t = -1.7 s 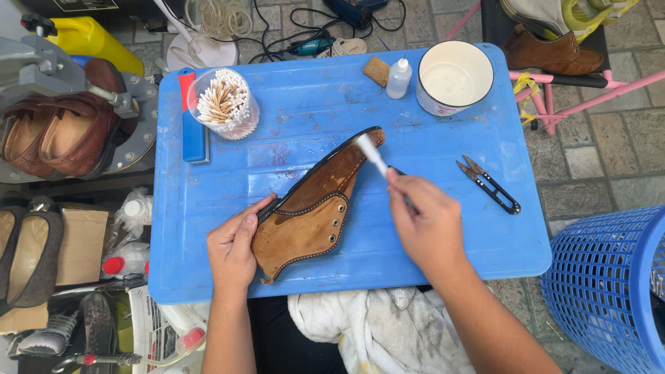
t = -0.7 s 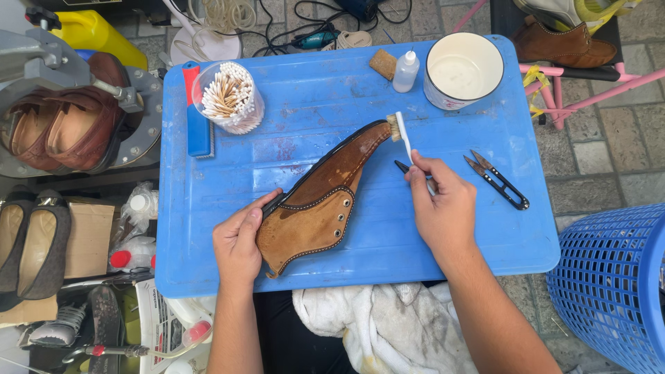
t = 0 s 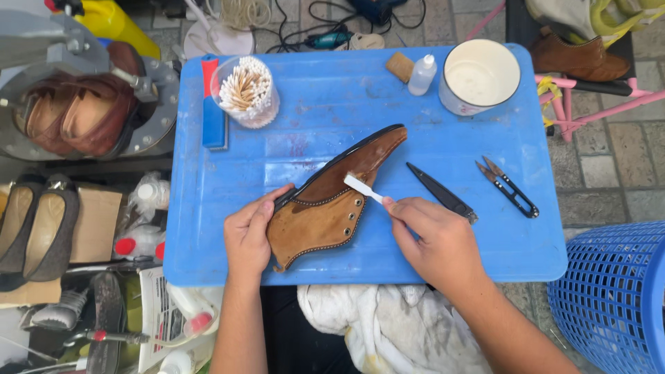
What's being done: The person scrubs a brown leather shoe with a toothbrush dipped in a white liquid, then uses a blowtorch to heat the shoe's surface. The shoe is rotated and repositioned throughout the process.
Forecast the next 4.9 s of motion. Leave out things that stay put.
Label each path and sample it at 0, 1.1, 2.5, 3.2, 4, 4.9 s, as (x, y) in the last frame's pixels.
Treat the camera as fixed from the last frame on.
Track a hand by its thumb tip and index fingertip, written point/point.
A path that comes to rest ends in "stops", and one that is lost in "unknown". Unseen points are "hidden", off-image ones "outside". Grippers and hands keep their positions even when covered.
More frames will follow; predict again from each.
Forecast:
brown suede ankle shoe: (326, 204) (326, 198) (325, 192) (323, 191) (346, 200) (347, 183)
white toothbrush: (382, 201) (498, 85) (422, 147) (420, 153) (504, 87) (496, 87)
left hand: (268, 201)/(286, 196) (268, 199)/(286, 188) (263, 198)/(279, 187) (262, 198)/(277, 187) (302, 219)/(306, 187) (316, 217)/(306, 180)
right hand: (396, 219)/(391, 208) (500, 104)/(507, 91) (427, 158)/(427, 146) (423, 162)/(423, 148) (510, 89)/(511, 82) (502, 89)/(502, 82)

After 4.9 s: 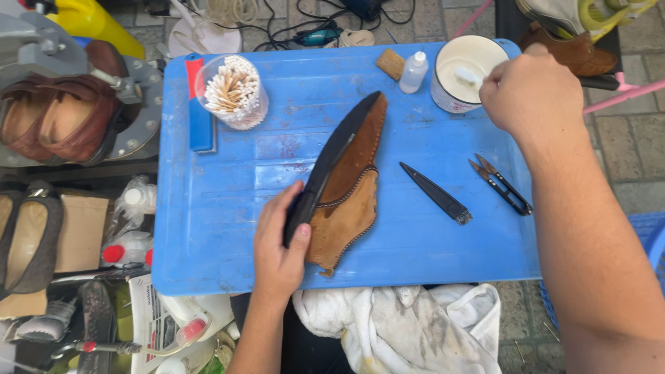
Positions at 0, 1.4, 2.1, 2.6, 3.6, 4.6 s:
brown suede ankle shoe: (338, 187) (332, 186) (335, 185) (333, 189) (334, 185) (318, 186)
white toothbrush: (486, 86) (368, 218) (392, 187) (369, 210) (473, 146) (491, 93)
left hand: (307, 223)/(296, 185) (288, 221)/(296, 188) (289, 222)/(297, 190) (288, 225)/(298, 189) (287, 225)/(290, 202) (296, 256)/(304, 239)
right hand: (493, 88)/(492, 81) (377, 232)/(370, 220) (394, 206)/(393, 197) (381, 220)/(378, 210) (474, 166)/(478, 142) (497, 91)/(507, 84)

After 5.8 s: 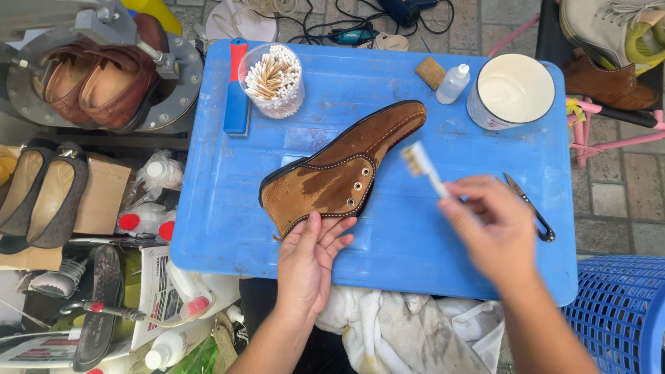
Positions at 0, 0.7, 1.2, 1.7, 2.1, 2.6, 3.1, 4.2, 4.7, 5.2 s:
brown suede ankle shoe: (335, 172) (337, 174) (337, 176) (341, 178) (343, 181) stops
white toothbrush: (441, 188) (400, 206) (395, 210) (377, 218) (524, 124) (531, 99) (414, 205) (410, 219) (392, 229) (380, 234)
left hand: (313, 214)/(333, 212) (316, 214)/(336, 211) (316, 215)/(336, 222) (323, 216)/(347, 222) (328, 225)/(339, 230) (326, 225)/(346, 224) (330, 224)/(353, 213) (331, 223)/(358, 210) (335, 225)/(357, 214) (336, 226)/(362, 225)
right hand: (444, 204)/(449, 191) (398, 220)/(402, 212) (400, 221)/(403, 213) (391, 229)/(393, 223) (531, 134)/(536, 131) (536, 99)/(546, 105) (427, 220)/(427, 205) (412, 237)/(415, 229) (404, 236)/(405, 231) (389, 243)/(392, 237)

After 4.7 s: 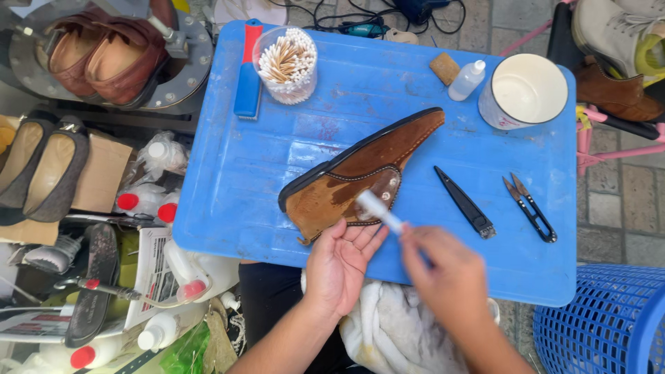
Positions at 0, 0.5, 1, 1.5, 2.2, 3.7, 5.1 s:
brown suede ankle shoe: (353, 179) (351, 176) (353, 173) (354, 180) (359, 183) (329, 165) (326, 167)
white toothbrush: (398, 226) (386, 231) (420, 217) (436, 177) (436, 177) (501, 166) (410, 177)
left hand: (339, 221)/(362, 210) (340, 222)/(366, 221) (325, 219)/(365, 210) (329, 219)/(367, 205) (337, 224)/(382, 215) (244, 186)/(255, 145) (347, 200)/(326, 118)
right hand: (410, 234)/(412, 229) (395, 241)/(398, 234) (421, 234)/(424, 226) (441, 190)/(444, 181) (438, 189)/(436, 182) (498, 180)/(510, 175) (415, 195)/(413, 173)

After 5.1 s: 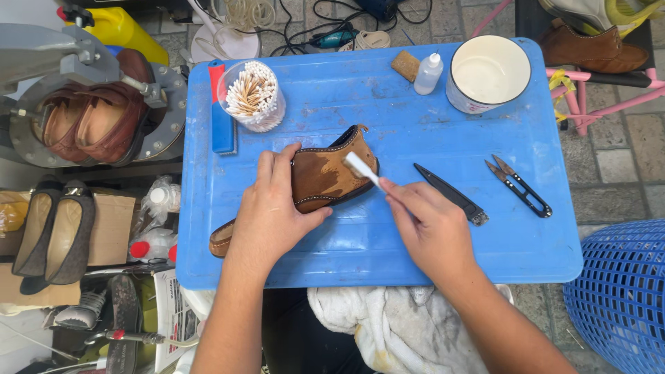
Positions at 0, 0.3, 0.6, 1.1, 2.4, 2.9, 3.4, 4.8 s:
brown suede ankle shoe: (301, 187) (300, 189) (300, 186) (297, 181) (295, 183) (301, 190) (306, 203) (306, 203)
white toothbrush: (381, 185) (364, 209) (352, 207) (390, 179) (383, 182) (376, 192) (366, 203) (409, 181)
left hand: (327, 215)/(294, 142) (328, 213)/(296, 148) (328, 211)/(300, 148) (327, 211)/(300, 155) (325, 209)/(297, 152) (331, 218)/(297, 163) (338, 225)/(296, 167) (340, 230)/(306, 169)
right hand: (390, 200)/(383, 181) (376, 228)/(367, 211) (362, 226)/(354, 210) (396, 196)/(393, 181) (389, 199)/(386, 185) (383, 212)/(381, 193) (372, 217)/(365, 200) (419, 202)/(413, 179)

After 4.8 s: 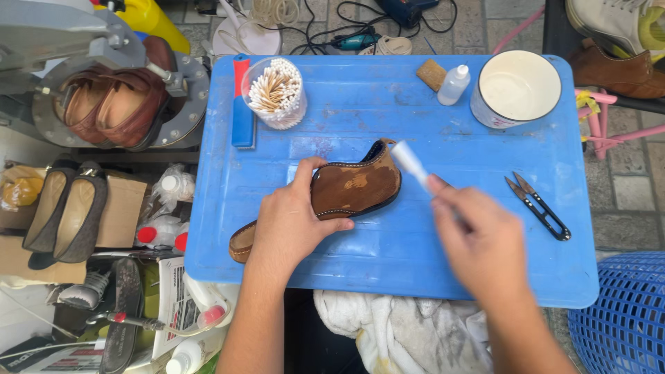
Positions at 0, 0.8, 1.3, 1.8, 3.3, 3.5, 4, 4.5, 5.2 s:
white toothbrush: (428, 183) (377, 191) (380, 196) (381, 215) (553, 106) (532, 115) (529, 116) (433, 189) (431, 197)
left hand: (353, 228)/(323, 164) (353, 229)/(320, 161) (352, 229)/(318, 160) (351, 232)/(320, 163) (354, 242)/(358, 152) (353, 235)/(370, 160) (363, 225)/(367, 158) (366, 228)/(362, 163) (366, 228)/(361, 158)
right hand: (437, 205)/(433, 181) (385, 211)/(380, 188) (389, 217)/(384, 194) (388, 231)/(387, 223) (557, 114)/(555, 102) (548, 112)/(538, 114) (531, 122)/(533, 114) (442, 204)/(438, 184) (435, 210)/(433, 196)

